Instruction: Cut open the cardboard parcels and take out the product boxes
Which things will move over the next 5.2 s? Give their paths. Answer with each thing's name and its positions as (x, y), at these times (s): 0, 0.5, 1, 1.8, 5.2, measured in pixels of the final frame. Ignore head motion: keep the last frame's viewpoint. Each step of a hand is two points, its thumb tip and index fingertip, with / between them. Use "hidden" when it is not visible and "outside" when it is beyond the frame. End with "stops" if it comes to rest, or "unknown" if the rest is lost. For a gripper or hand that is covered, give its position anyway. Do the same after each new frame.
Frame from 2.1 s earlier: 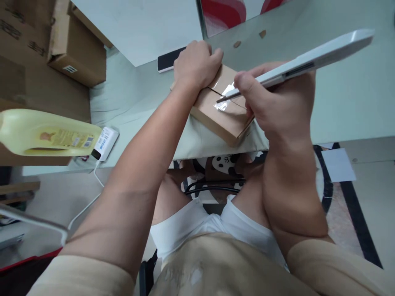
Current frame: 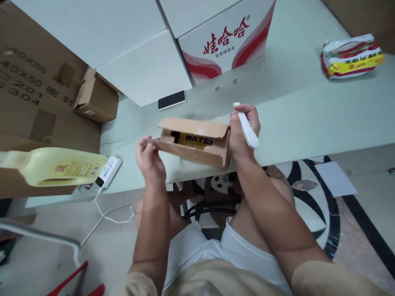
white utility knife: (246, 127) (240, 122) stops
small brown cardboard parcel: (194, 142) (193, 154) (192, 155) (196, 155) (111, 150)
yellow WATER product box: (196, 141) (191, 157) (181, 162) (199, 157) (149, 158)
left hand: (153, 144)/(153, 140) (159, 180)/(153, 179) (149, 188)/(153, 181) (185, 172)/(191, 176) (107, 168)/(125, 156)
right hand: (232, 111)/(231, 110) (235, 131)/(237, 116) (192, 158)/(196, 166) (217, 136)/(212, 130) unknown

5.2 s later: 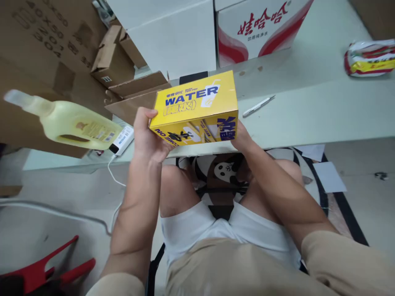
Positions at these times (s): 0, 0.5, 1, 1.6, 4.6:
yellow WATER product box: (194, 109) (202, 133) (211, 153) (217, 227) (317, 17)
left hand: (158, 109)/(173, 103) (175, 143)/(188, 140) (183, 155)/(189, 154) (195, 270)/(210, 231) (214, 139)/(214, 131)

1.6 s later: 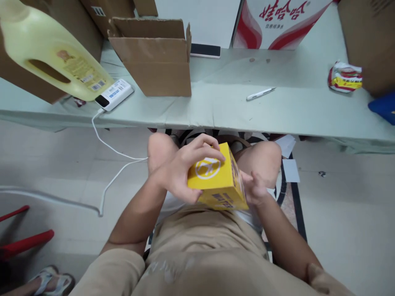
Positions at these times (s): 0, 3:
yellow WATER product box: (217, 177) (319, 29)
left hand: (206, 195)/(223, 165) (215, 115)/(215, 108)
right hand: (249, 169)/(222, 171) (299, 58)/(300, 59)

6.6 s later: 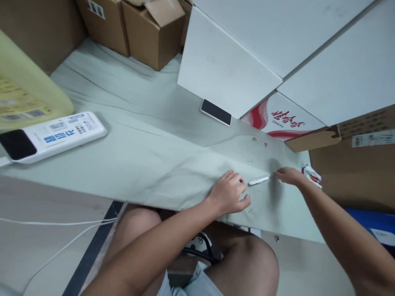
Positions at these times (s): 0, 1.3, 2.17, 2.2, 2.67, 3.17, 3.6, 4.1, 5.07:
white utility knife: (259, 181) (259, 181) (259, 181) (259, 181) (259, 181) (259, 181) (259, 181) (259, 181) (275, 195)
taped brown cardboard parcel: (154, 31) (154, 31) (154, 31) (154, 31) (154, 33) (148, 50) (225, 169) (234, 172) (233, 173)
left hand: (247, 196)/(242, 192) (234, 188)/(229, 184) (227, 186)/(228, 189) (226, 186)/(227, 189) (220, 179)/(219, 184) (199, 152)/(194, 160) (184, 135)/(183, 119) (225, 153)/(225, 140) (232, 166)/(214, 160)
right hand: (268, 165)/(269, 166) (212, 127)/(216, 108) (208, 117)/(209, 105) (206, 116)/(207, 103) (152, 55)/(152, 26) (159, 79)/(155, 45) (261, 200)/(266, 189) (256, 182)/(255, 181) (278, 195)/(279, 192)

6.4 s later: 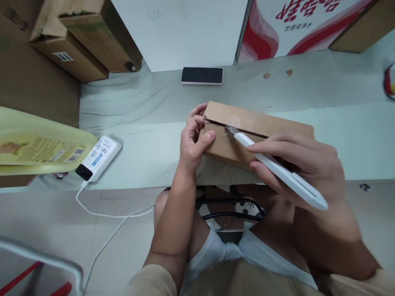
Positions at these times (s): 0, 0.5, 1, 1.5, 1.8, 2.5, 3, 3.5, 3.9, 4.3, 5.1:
white utility knife: (278, 169) (305, 174) (324, 119) (278, 118) (280, 113) stops
taped brown cardboard parcel: (253, 136) (248, 137) (231, 133) (238, 144) (254, 152) (270, 142) (281, 149) (274, 141) (257, 135) (249, 133) (238, 129)
white Super Meal product box: hidden hidden (222, 117) (230, 131) (243, 140) (252, 137) (268, 144) (259, 137) (241, 133) (247, 124) (384, 45)
left hand: (215, 134)/(209, 130) (214, 136)/(208, 129) (170, 118)/(168, 116) (167, 130)/(165, 131) (188, 135)/(180, 135) (181, 119)/(203, 138) (199, 130)/(176, 131) (194, 116)/(186, 112) (191, 122)/(192, 107) (184, 120)/(175, 108) (194, 135)/(170, 126)
right hand: (250, 161)/(245, 155) (275, 158)/(273, 161) (322, 107)/(317, 106) (280, 127)/(278, 112) (350, 138)/(326, 145) (302, 160)/(273, 163) (339, 174)/(304, 169) (284, 168)/(294, 143) (258, 163)/(268, 125) (270, 148)/(281, 112) (374, 112)/(352, 92)

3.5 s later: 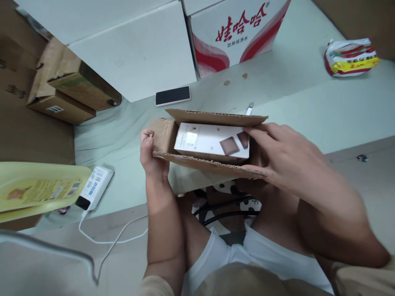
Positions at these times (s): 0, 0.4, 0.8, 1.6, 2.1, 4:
taped brown cardboard parcel: (210, 144) (197, 142) (195, 141) (190, 138) hidden (107, 137)
white Super Meal product box: (212, 141) (198, 141) (202, 132) (279, 53) (251, 57) (333, 168)
left hand: (152, 137)/(151, 134) (147, 143)/(154, 129) (142, 143)/(139, 134) (151, 153)/(139, 148) unknown
right hand: (237, 162)/(244, 138) (222, 162)/(223, 128) (223, 148)/(228, 116) (298, 100)/(274, 89) (272, 105)/(257, 109) (338, 213)/(358, 166)

